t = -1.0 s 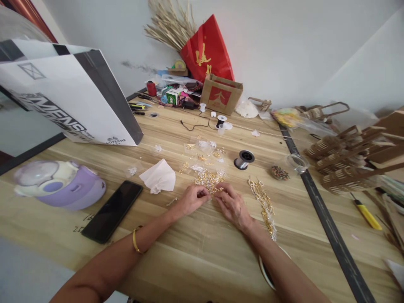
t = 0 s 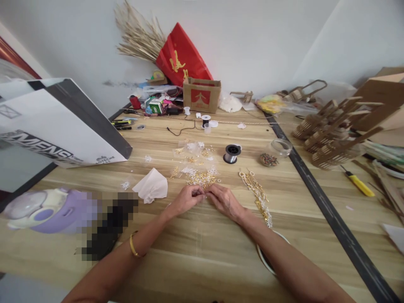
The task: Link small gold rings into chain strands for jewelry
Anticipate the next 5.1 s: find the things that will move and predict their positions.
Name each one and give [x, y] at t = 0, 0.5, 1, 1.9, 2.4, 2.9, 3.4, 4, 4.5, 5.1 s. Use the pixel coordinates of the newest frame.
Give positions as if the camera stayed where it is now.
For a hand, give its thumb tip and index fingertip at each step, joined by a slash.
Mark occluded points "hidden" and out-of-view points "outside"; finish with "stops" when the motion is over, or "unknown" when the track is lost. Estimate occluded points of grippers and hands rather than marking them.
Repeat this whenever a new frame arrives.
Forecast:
right hand: [208, 194]/[203, 196] [209, 193]/[206, 195] [209, 194]/[205, 196] [209, 188]/[209, 189] [211, 188]/[210, 186] [207, 195]/[202, 196] [207, 192]/[205, 188] [207, 193]/[204, 194] stops

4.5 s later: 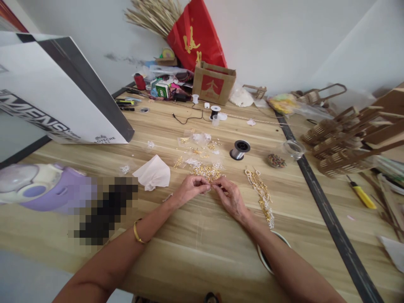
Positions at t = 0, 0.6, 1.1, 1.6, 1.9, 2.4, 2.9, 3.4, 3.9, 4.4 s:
right hand: [214, 187]/[211, 188] [214, 187]/[210, 188] [216, 186]/[212, 187] [214, 190]/[207, 187] [214, 190]/[208, 191] [214, 189]/[210, 190] [222, 183]/[219, 180] [219, 184]/[213, 182] [217, 185]/[212, 185] [215, 185]/[212, 186]

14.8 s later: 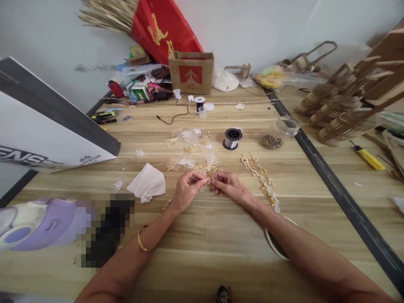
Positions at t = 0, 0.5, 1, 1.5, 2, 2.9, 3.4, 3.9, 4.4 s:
right hand: [210, 181]/[212, 185] [214, 181]/[211, 182] [210, 194]/[201, 193] [211, 190]/[205, 189] [212, 186]/[208, 188] stops

